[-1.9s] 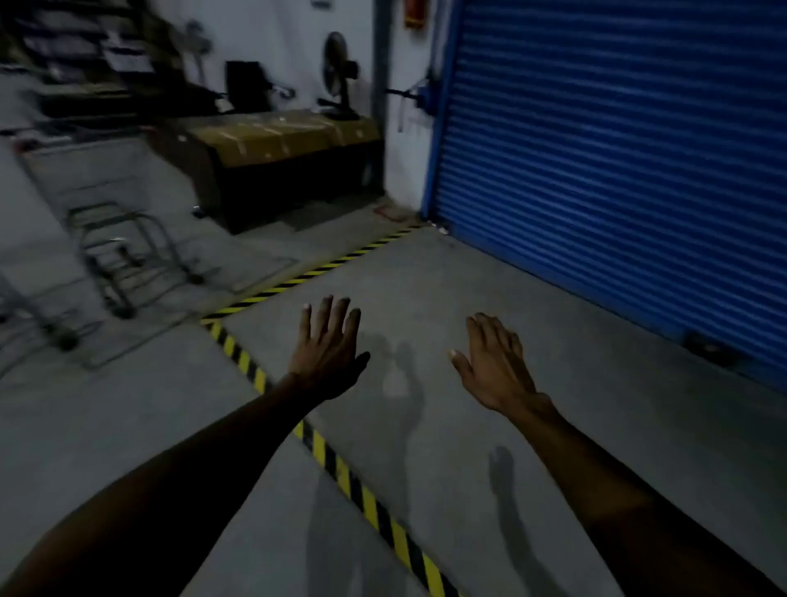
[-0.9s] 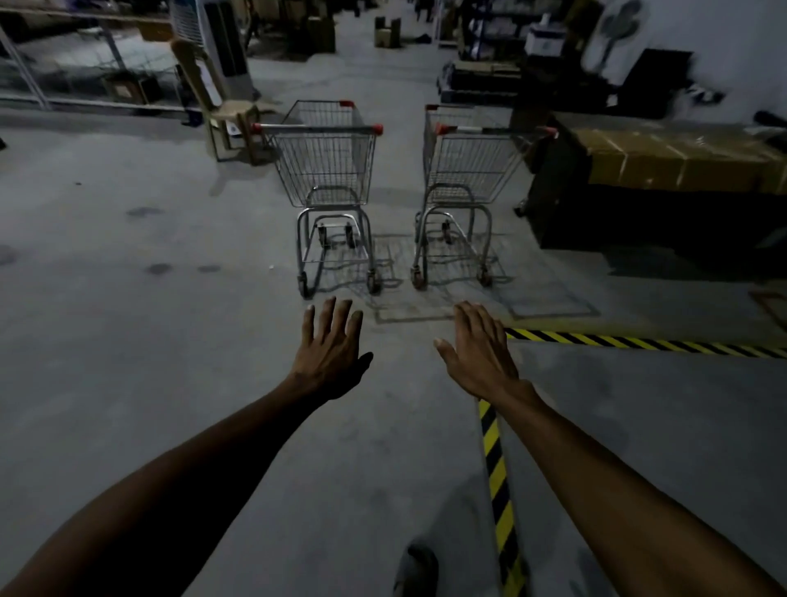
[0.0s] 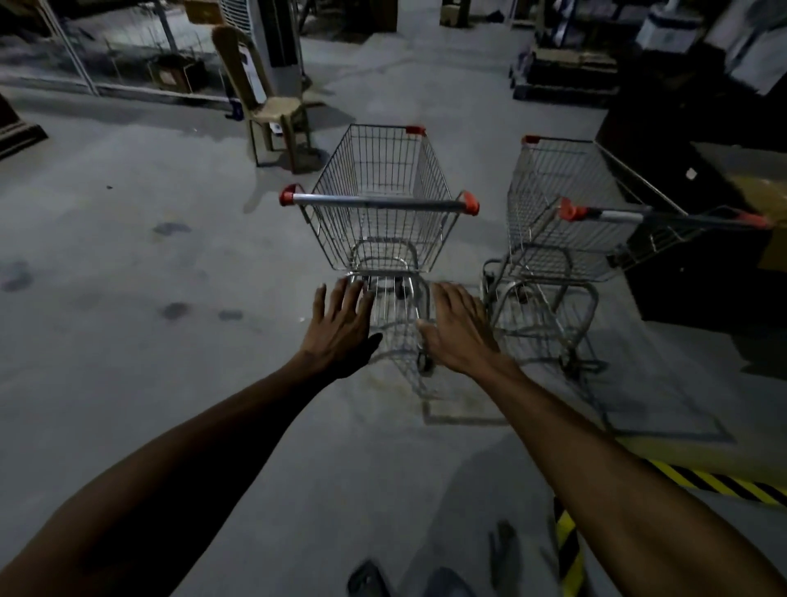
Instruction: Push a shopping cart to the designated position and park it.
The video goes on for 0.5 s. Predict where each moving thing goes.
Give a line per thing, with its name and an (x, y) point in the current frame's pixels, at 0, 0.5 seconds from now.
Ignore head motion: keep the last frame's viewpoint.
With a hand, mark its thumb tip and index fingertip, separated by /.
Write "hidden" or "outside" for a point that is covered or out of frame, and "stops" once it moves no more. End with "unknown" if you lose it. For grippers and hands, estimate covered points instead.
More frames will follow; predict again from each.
left hand: (380, 333)/(365, 288) (353, 222)/(350, 192)
right hand: (420, 320)/(437, 283) (395, 220)/(401, 194)

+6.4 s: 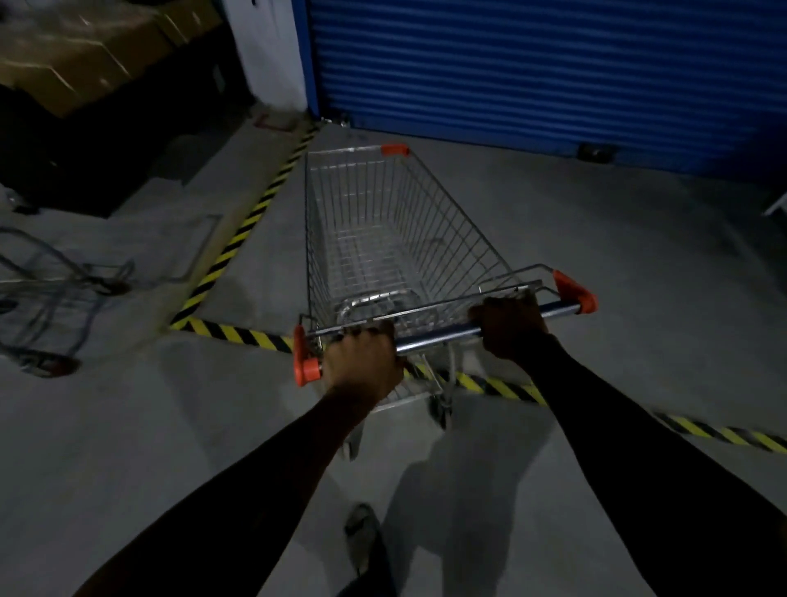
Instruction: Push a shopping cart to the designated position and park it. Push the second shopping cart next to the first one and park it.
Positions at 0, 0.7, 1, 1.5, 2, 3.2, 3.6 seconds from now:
wire shopping cart with red trim: (387, 265) (358, 185) (356, 167) (370, 173) (370, 173) hidden hidden
wire shopping cart with red trim: (37, 295) (37, 295) (37, 295) (37, 295) (37, 295) outside outside
left hand: (401, 356)/(383, 337) (322, 179)/(311, 170) (307, 156)/(298, 146) (258, 159)/(255, 123) (105, 221)/(95, 194) outside outside
right hand: (487, 329)/(477, 322) (387, 180)/(391, 186) (368, 157)/(369, 157) (311, 171)/(322, 143) (143, 209)/(156, 191) outside outside

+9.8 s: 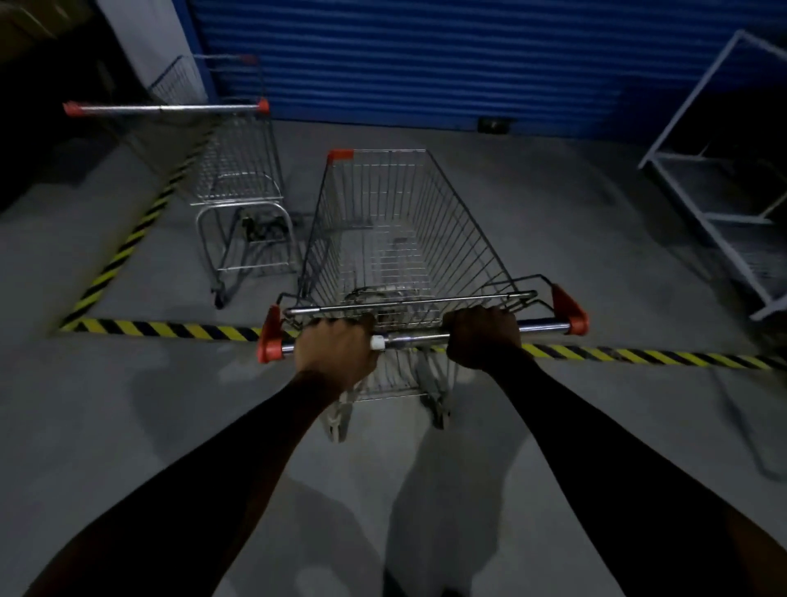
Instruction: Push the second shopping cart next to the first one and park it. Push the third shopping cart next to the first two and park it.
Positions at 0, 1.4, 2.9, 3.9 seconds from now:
wire shopping cart with red trim: (393, 265) (348, 93) hidden hidden
left hand: (378, 344)/(364, 326) (336, 121)/(331, 114) (782, 396)/outside outside
right hand: (456, 335)/(459, 335) (383, 127)/(385, 127) outside outside

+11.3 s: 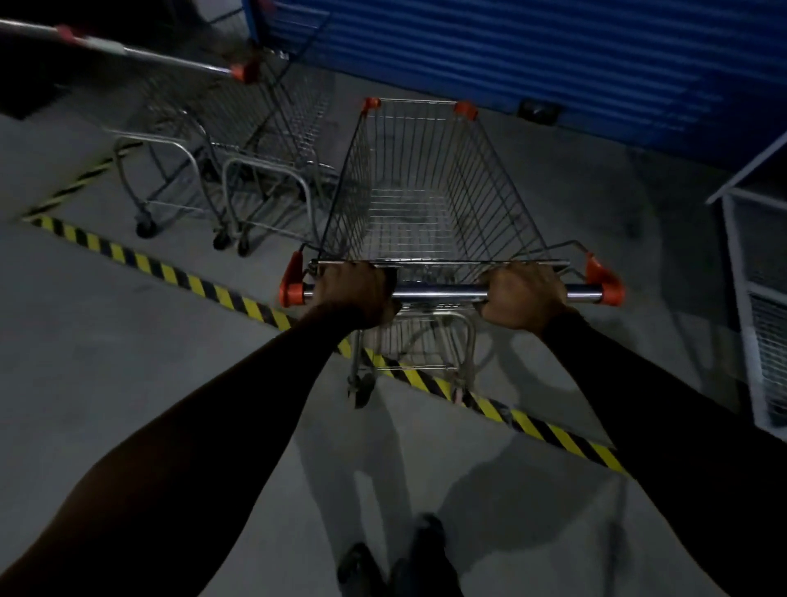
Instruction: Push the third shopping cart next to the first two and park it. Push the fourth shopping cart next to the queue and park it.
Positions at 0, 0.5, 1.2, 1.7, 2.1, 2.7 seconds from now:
wire shopping cart with red trim: (421, 228) (414, 98) (388, 42) (372, 48) (362, 54) (357, 58)
left hand: (400, 302)/(385, 280) (406, 153)/(399, 140) (363, 81)/(368, 74) (342, 83)/(355, 78) (327, 93)/(341, 86) (334, 145)/(351, 114)
right hand: (480, 300)/(490, 292) (468, 153)/(479, 150) (417, 89)/(431, 89) (395, 105)/(408, 105) (382, 113)/(397, 109) (391, 143)/(413, 113)

